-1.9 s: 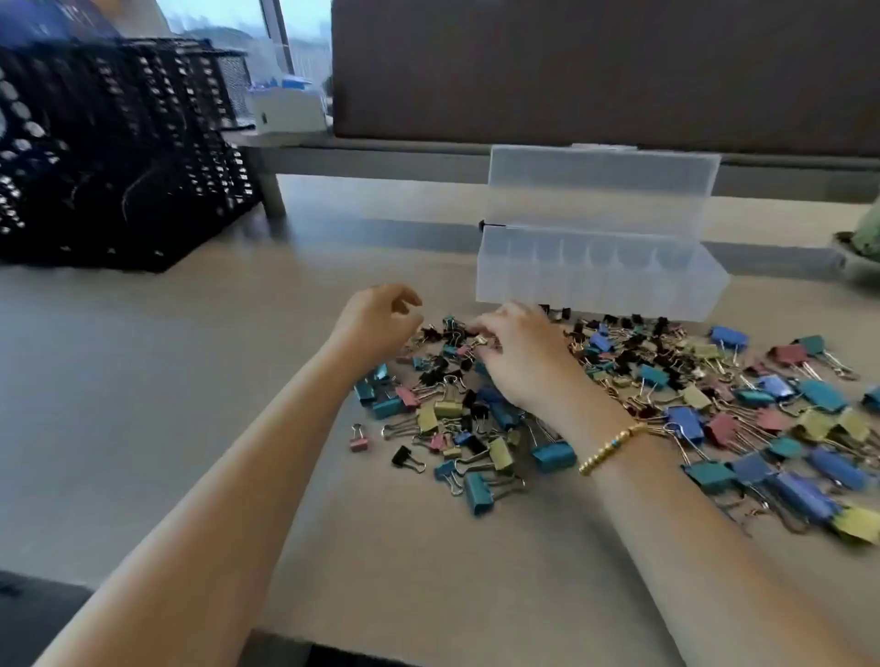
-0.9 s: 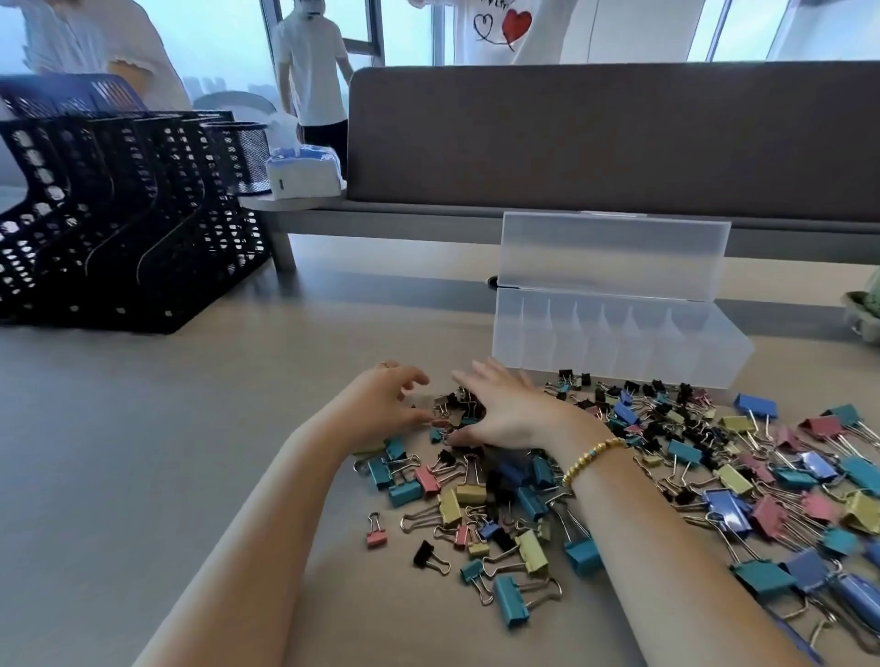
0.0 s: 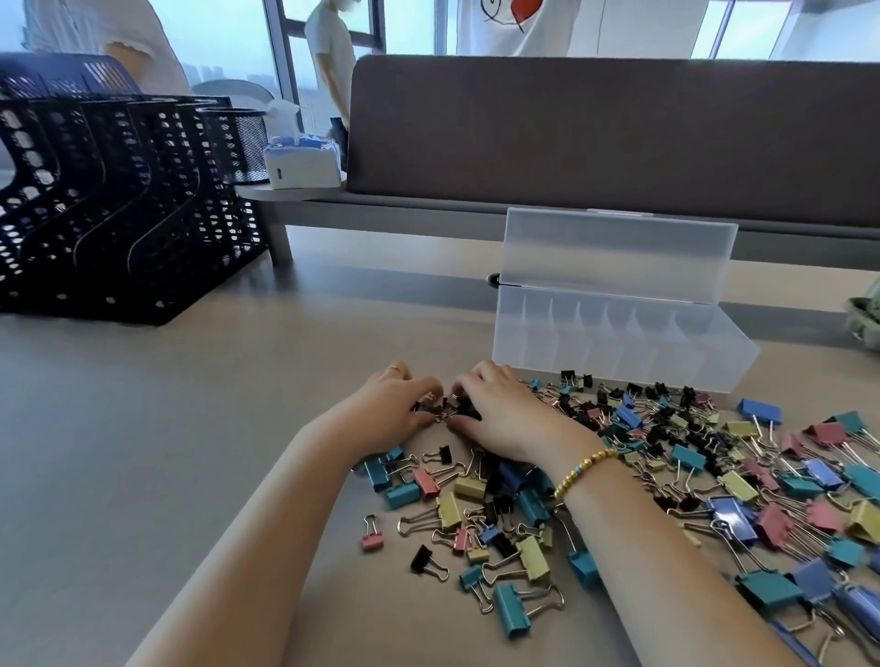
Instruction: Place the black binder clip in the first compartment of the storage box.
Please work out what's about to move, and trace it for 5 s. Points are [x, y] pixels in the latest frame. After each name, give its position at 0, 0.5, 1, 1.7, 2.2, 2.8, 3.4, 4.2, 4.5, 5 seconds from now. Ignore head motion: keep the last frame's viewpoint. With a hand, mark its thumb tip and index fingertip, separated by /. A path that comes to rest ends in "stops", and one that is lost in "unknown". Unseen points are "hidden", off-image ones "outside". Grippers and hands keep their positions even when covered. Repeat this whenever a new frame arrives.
bunch of small black and teal binder clips: [465, 406] [482, 394] [499, 381] [536, 383] hidden hidden [505, 368] hidden hidden hidden
bunch of small black binder clips: [430, 406] hidden hidden hidden hidden hidden hidden hidden hidden [444, 360]
left hand: [438, 410]/[447, 384] [436, 403]/[432, 380] [435, 382]/[435, 379] [437, 374]/[410, 390] [399, 395]/[403, 395] [399, 341]/[413, 343] [397, 346]/[391, 336] [461, 448]/[454, 425] [459, 442]/[452, 423] [444, 348]/[436, 371]
right hand: [441, 414]/[448, 384] [476, 398]/[457, 382] [492, 351]/[482, 355] [512, 362]/[499, 357] [460, 377]/[460, 361] [488, 403]/[468, 392] [482, 337]/[465, 352] [483, 403]/[485, 410] [488, 441]/[486, 427] [480, 397]/[480, 393]

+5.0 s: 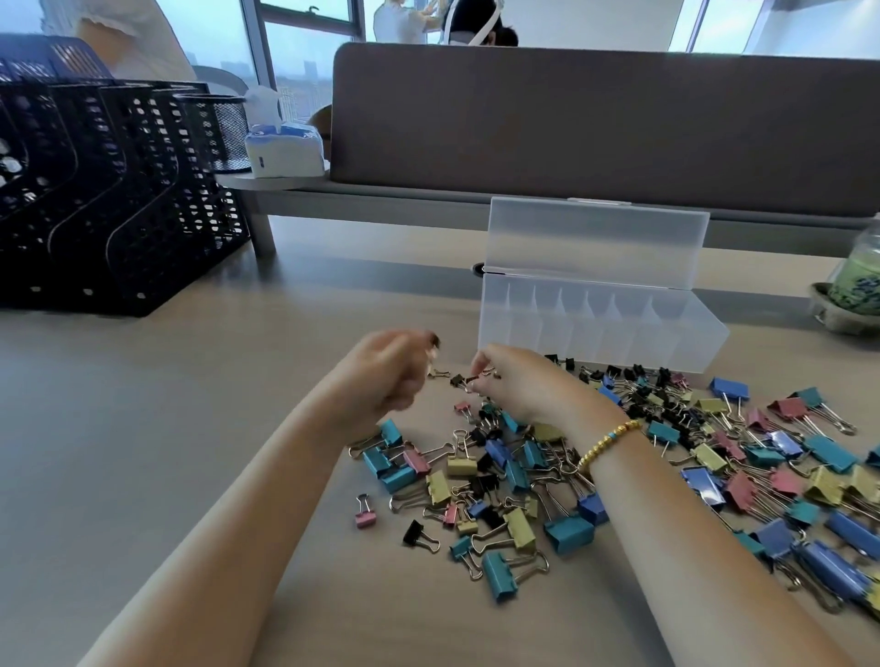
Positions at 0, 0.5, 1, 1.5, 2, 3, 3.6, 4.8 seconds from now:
bunch of small black and teal binder clips: hidden hidden hidden hidden [529, 386] [503, 398] [477, 402] [559, 369]
bunch of small black binder clips: [432, 344] [425, 341] [419, 339] [414, 337] [401, 365] hidden hidden [412, 360]
tiny yellow binder clip: [436, 373] [436, 373] [440, 376] [420, 310] hidden hidden hidden hidden
left hand: [432, 332]/[425, 354] [408, 344]/[430, 350] [409, 368]/[427, 349] [416, 311]/[424, 327] [412, 318]/[417, 354] [485, 439]/[470, 415] [439, 458]/[429, 416] [424, 318]/[428, 343]
right hand: [467, 380]/[467, 376] [459, 406]/[468, 409] [460, 373]/[471, 358] [458, 365]/[464, 375] [505, 333]/[508, 365] [493, 414]/[485, 398] [472, 412]/[467, 385] [542, 328]/[545, 351]

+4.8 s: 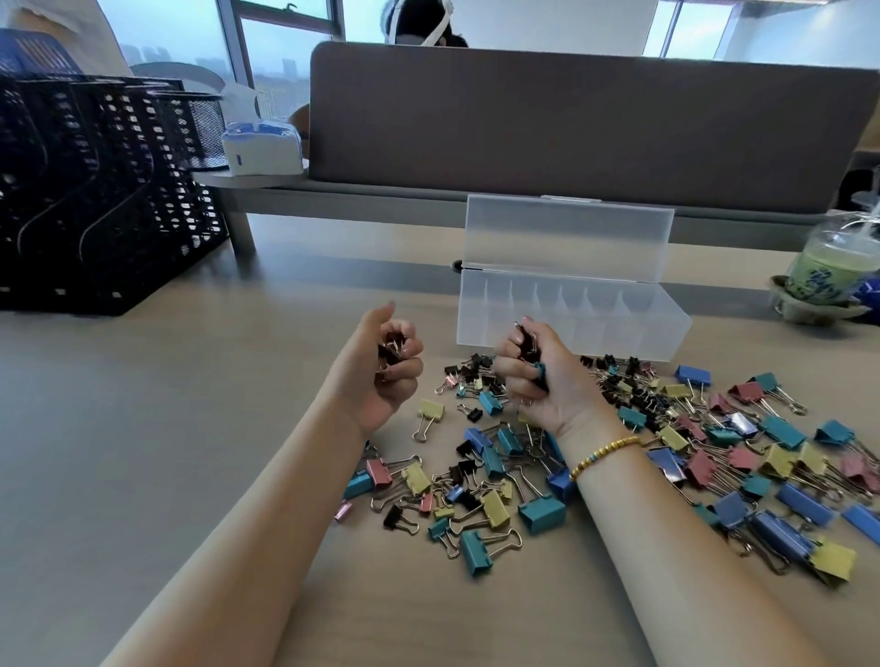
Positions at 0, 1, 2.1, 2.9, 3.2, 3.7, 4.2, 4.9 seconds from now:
bunch of small black and teal binder clips: [532, 358] hidden [562, 369] [490, 367] [500, 360] [521, 349] [556, 343] [486, 272]
bunch of small black binder clips: [390, 352] hidden [411, 363] hidden hidden [458, 347] [437, 342] [435, 246]
left hand: [402, 311]/[406, 335] [455, 379]/[438, 368] [420, 336]/[427, 343] [460, 374]/[452, 358] [464, 377]/[448, 360] [463, 334]/[477, 337] [445, 320]/[444, 327] [431, 238]/[431, 235]
right hand: [516, 320]/[518, 340] [492, 402]/[479, 376] [553, 341]/[554, 345] [490, 375]/[493, 359] [489, 376]/[499, 366] [513, 319]/[509, 339] [539, 314]/[544, 316] [495, 255]/[484, 252]

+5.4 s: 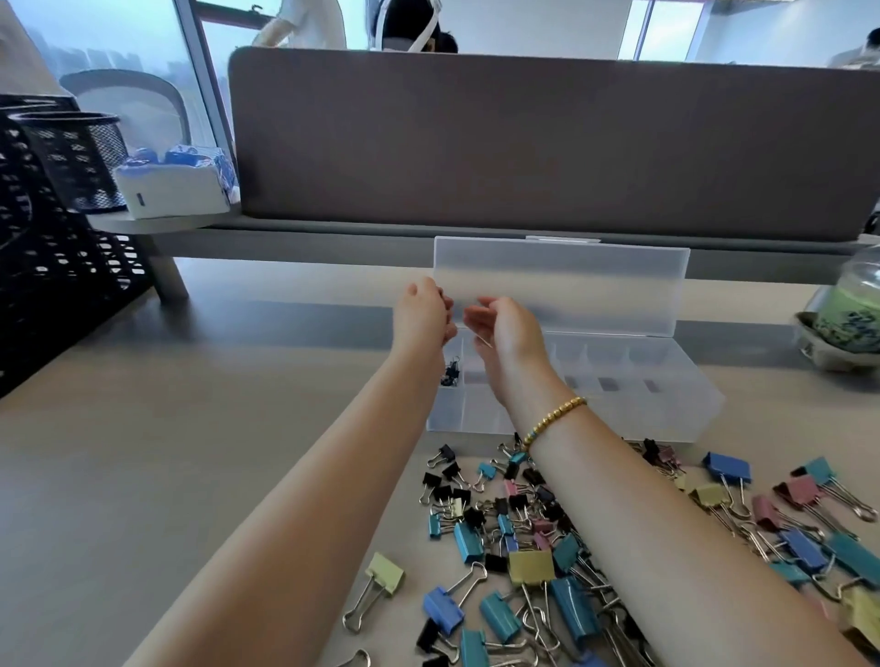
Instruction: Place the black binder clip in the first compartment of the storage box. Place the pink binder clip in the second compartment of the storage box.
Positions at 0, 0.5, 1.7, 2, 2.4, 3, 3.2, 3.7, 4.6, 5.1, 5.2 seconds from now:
bunch of small black binder clips: [422, 342] [450, 370] hidden hidden hidden hidden hidden hidden hidden hidden hidden
black binder clip: outside outside outside outside outside [373, 665] [389, 628] [426, 545] hidden hidden hidden
left hand: [427, 299]/[439, 296] [446, 295]/[465, 305] outside/[356, 633] outside outside outside outside [230, 645]/[265, 609] outside/[399, 650] outside outside/[383, 638]
right hand: [490, 313]/[473, 301] [506, 314]/[497, 295] outside/[371, 664] outside/[334, 635] outside outside outside [439, 560]/[409, 564] outside outside outside/[436, 666]

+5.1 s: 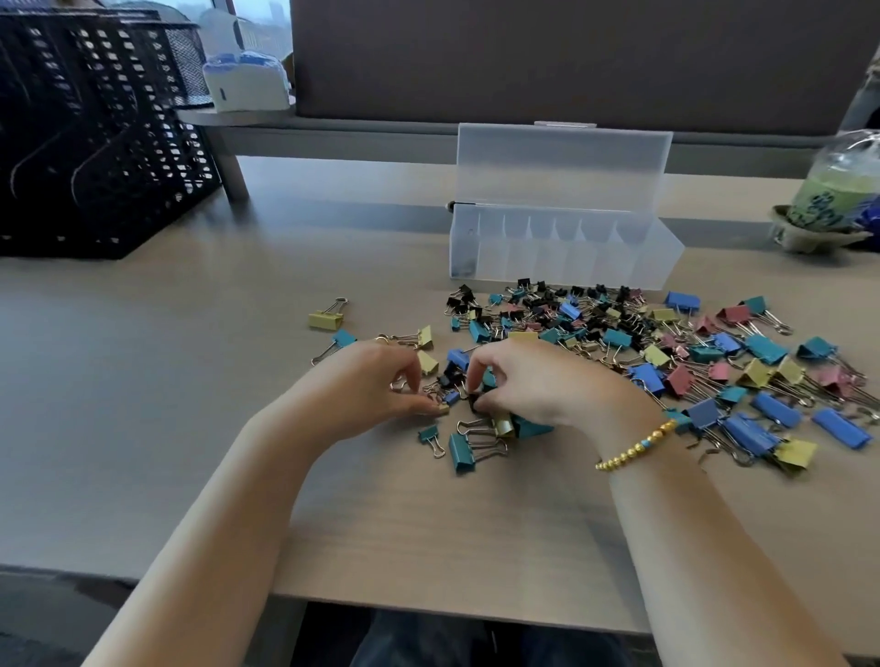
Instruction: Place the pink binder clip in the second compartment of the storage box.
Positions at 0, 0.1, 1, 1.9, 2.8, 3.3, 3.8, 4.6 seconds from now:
black binder clip: hidden hidden [504, 313] hidden hidden hidden [513, 324] [515, 339]
left hand: [445, 403]/[420, 384] [448, 386]/[422, 371] [422, 390]/[397, 375] [443, 338]/[442, 356] [425, 370]/[408, 359] [412, 356]/[409, 362] [434, 394]/[409, 366] [442, 367]/[431, 321]
right hand: [466, 400]/[459, 388] [461, 391]/[457, 380] [508, 276]/[499, 312] [458, 353]/[441, 356] [448, 355]/[446, 350] [466, 302]/[465, 325] [508, 308]/[506, 323] [502, 303]/[502, 321]

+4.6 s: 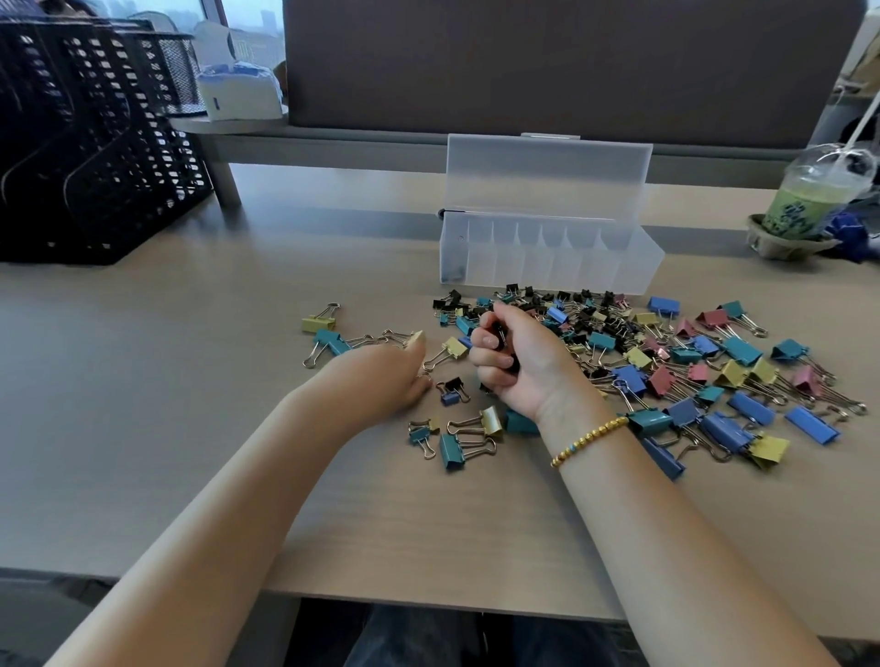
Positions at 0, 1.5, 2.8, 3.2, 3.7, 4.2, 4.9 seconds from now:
black binder clip: [503, 341] hidden hidden hidden hidden hidden [550, 334]
small teal binder clip: [419, 435] hidden [376, 317] hidden hidden hidden hidden
small blue binder clip: [450, 399] [450, 399] [450, 399] [450, 399] [428, 368] [440, 333] [515, 278]
left hand: [433, 369]/[422, 325] [438, 398]/[422, 368] [379, 308]/[389, 315] [406, 326]/[423, 335] [429, 365]/[420, 346] [419, 373]/[411, 331] [427, 306]/[438, 299]
right hand: [490, 306]/[490, 323] [438, 377]/[442, 363] [500, 300]/[493, 318] [471, 327]/[448, 331] [444, 358]/[439, 350] [452, 335]/[453, 338] [530, 287]/[537, 302]

